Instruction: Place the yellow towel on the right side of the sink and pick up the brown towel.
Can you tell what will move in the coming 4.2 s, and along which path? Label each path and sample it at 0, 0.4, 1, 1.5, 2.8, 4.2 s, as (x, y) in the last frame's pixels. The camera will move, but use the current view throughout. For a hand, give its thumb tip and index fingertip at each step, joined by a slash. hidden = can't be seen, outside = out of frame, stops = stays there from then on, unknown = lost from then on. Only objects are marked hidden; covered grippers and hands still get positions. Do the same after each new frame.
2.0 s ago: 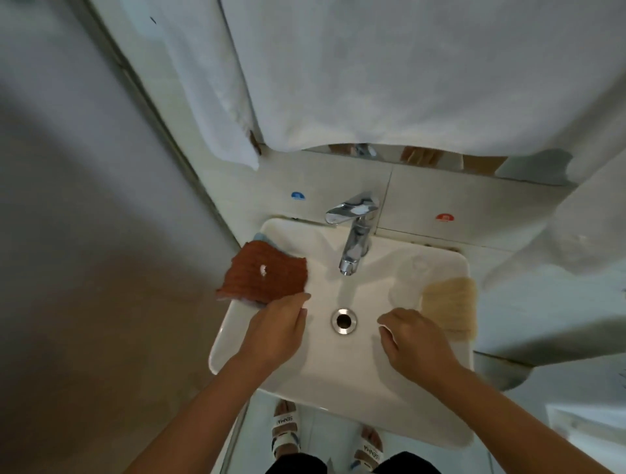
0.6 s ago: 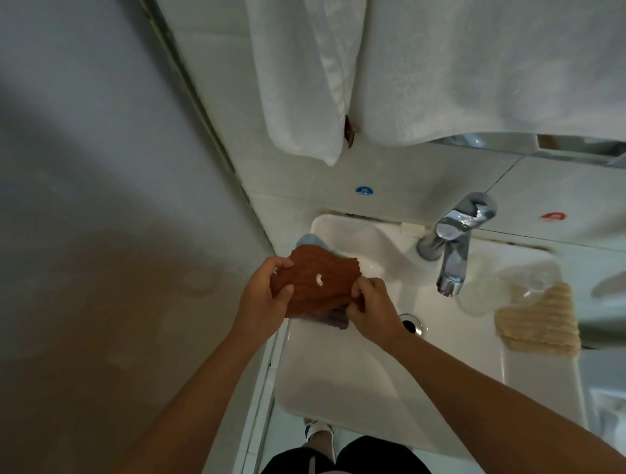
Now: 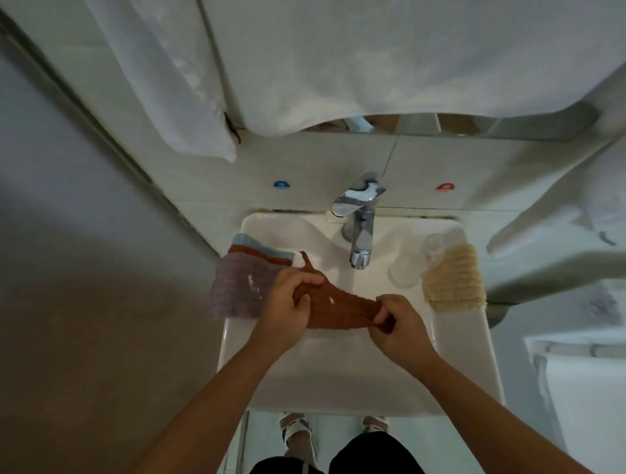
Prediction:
brown towel: (333, 303) (352, 311) (340, 321) (340, 321) (352, 308) (369, 313)
left hand: (300, 300)/(319, 282) (312, 330)/(319, 305) (332, 249)/(340, 238) (336, 249)/(340, 229) (335, 321)/(331, 281) (350, 332)/(334, 278)
right hand: (374, 331)/(380, 325) (388, 333)/(384, 326) (383, 341)/(372, 322) (386, 339)/(378, 321) (373, 330)/(378, 290) (393, 338)/(403, 297)

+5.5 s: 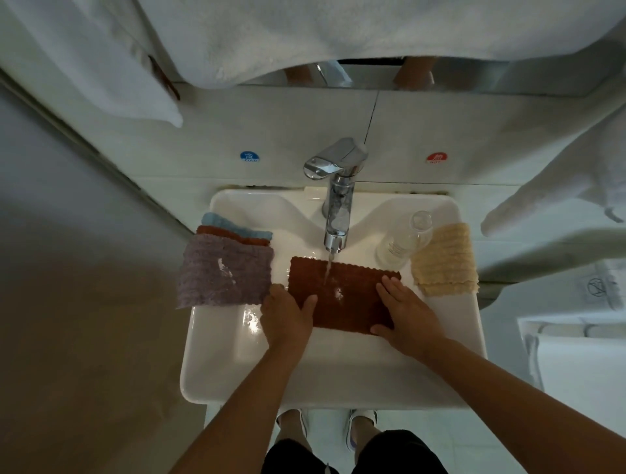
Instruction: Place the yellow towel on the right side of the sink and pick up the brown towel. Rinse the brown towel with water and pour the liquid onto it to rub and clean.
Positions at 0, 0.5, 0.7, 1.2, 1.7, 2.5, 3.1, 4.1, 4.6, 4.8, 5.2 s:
brown towel: (342, 295) (328, 288) (336, 291) (319, 298) (305, 299) (308, 291) (317, 286) (315, 281) stops
clear plastic bottle: (403, 240) (403, 240) (403, 240) (403, 240) (403, 266) (398, 289) (398, 259) (402, 245) (407, 242) (406, 242) (396, 258)
left hand: (313, 295)/(282, 290) (300, 285)/(302, 278) (300, 285)/(318, 272) (310, 302)/(302, 270) (294, 306)/(295, 252) (293, 310)/(308, 259) (314, 303)/(315, 248) (314, 301)/(314, 240) (319, 298)/(316, 236) (320, 297)/(317, 235) (314, 298)/(306, 235)
right hand: (369, 324)/(379, 278) (358, 314)/(364, 267) (386, 297)/(389, 279) (376, 258)/(410, 231) (386, 289)/(403, 258) (405, 318)/(399, 270) (428, 275)/(413, 224) (441, 257)/(421, 209) (446, 251)/(426, 203) (443, 252)/(425, 204) (395, 278)/(401, 232)

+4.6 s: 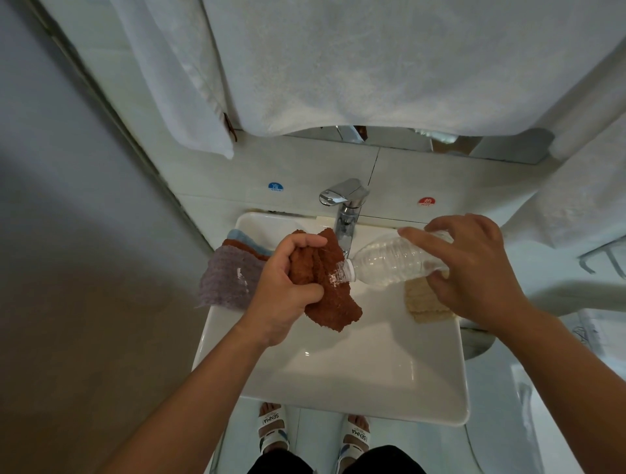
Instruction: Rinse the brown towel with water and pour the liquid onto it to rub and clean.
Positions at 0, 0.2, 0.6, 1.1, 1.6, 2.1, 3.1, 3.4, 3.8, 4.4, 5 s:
brown towel: (323, 280) (324, 279) (322, 279) (309, 287) (304, 288) (292, 288) (291, 284) (305, 280) (320, 289) (335, 297) (329, 305)
clear plastic bottle: (394, 260) (394, 260) (386, 274) (388, 272) (387, 279) (388, 267) stops
left hand: (321, 296)/(324, 247) (322, 295)/(325, 246) (318, 294)/(316, 245) (308, 302)/(302, 253) (300, 302)/(298, 255) (287, 301)/(283, 254) (286, 297)/(283, 250) (299, 294)/(298, 244) (306, 296)/(303, 241) (314, 282)/(331, 272) (318, 280)/(328, 291)
right hand: (427, 273)/(411, 231) (425, 274)/(410, 233) (386, 295)/(392, 256) (367, 290)/(389, 267) (373, 298)/(405, 279) (360, 272)/(356, 265) (340, 246)/(330, 198) (343, 304)/(337, 273) (341, 310)/(345, 270) (333, 303)/(354, 270) (332, 314)/(329, 291)

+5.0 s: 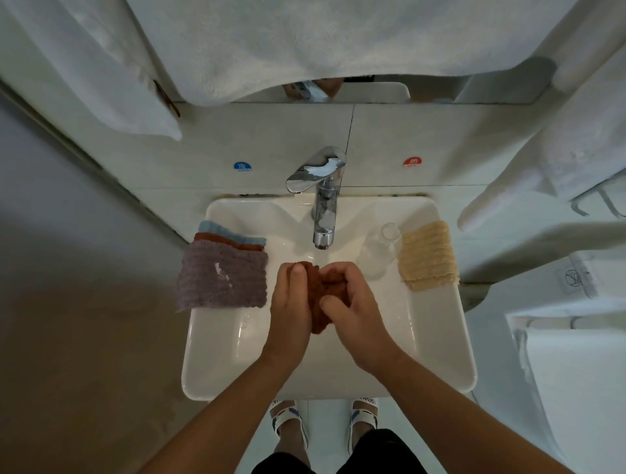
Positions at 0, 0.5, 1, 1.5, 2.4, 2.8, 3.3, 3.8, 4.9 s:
brown towel: (319, 293) (320, 289) (340, 303) (340, 291) (329, 297) (331, 304) (323, 285) (333, 302) (340, 289)
left hand: (303, 268)/(316, 277) (312, 270)/(321, 280) (333, 280)/(342, 294) (331, 275)/(341, 292) (313, 269)/(325, 279) (321, 272)/(336, 289) (315, 256)/(321, 265) (327, 279)/(335, 293) (326, 271)/(328, 283)
right hand: (323, 302)/(317, 277) (327, 278)/(324, 294) (353, 258)/(348, 274) (353, 250)/(345, 266) (342, 282)/(339, 284) (334, 275)/(335, 287) (325, 280)/(325, 286) (335, 266)/(336, 273) (352, 251)/(345, 264)

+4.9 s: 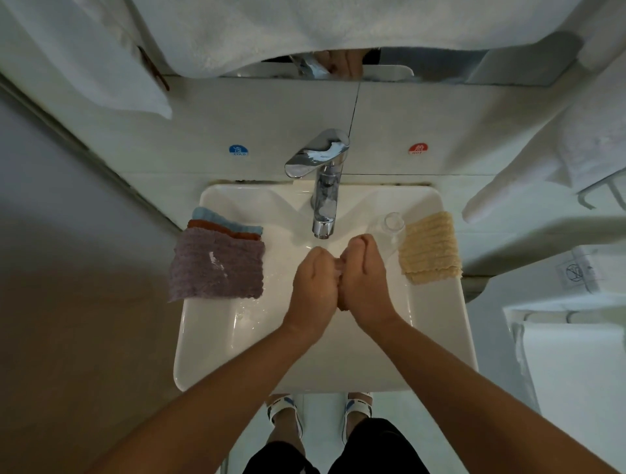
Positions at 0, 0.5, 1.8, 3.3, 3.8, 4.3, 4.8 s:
brown towel: (340, 281) (332, 285) (308, 299) (328, 270) (329, 286) (320, 284) (337, 291)
left hand: (325, 262)/(328, 275) (322, 263)/(327, 276) (296, 273)/(295, 282) (299, 256)/(305, 255) (296, 265)/(305, 261) (291, 270)/(280, 251) (324, 267)/(334, 287)
right hand: (354, 242)/(346, 255) (341, 250)/(336, 267) (317, 273)/(315, 291) (351, 269)/(357, 246) (362, 279)/(370, 250) (345, 299)/(351, 262) (352, 257)/(345, 261)

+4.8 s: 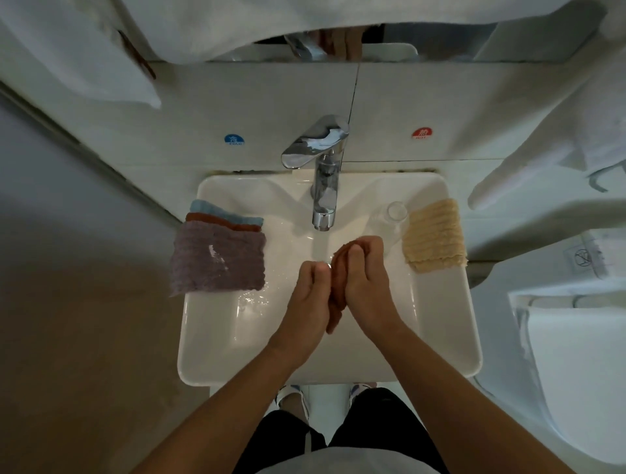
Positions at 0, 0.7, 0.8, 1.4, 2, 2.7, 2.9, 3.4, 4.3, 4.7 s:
brown towel: (338, 283) (328, 276) (324, 279) (319, 275) (334, 263) (320, 279) (341, 272) (319, 273) (316, 289) (335, 264)
left hand: (324, 259)/(335, 280) (318, 258)/(324, 274) (318, 256)/(321, 271) (314, 244)/(315, 260) (323, 252)/(328, 267) (313, 246)/(318, 256) (338, 255)/(338, 270) (309, 249)/(317, 259) (303, 256)/(306, 265) (294, 226)/(295, 204)
right hand: (354, 248)/(347, 252) (341, 246)/(335, 268) (331, 255)/(330, 273) (328, 245)/(324, 266) (340, 241)/(341, 257) (323, 254)/(323, 272) (348, 242)/(342, 257) (324, 247)/(323, 262) (308, 275)/(313, 285) (331, 270)/(343, 261)

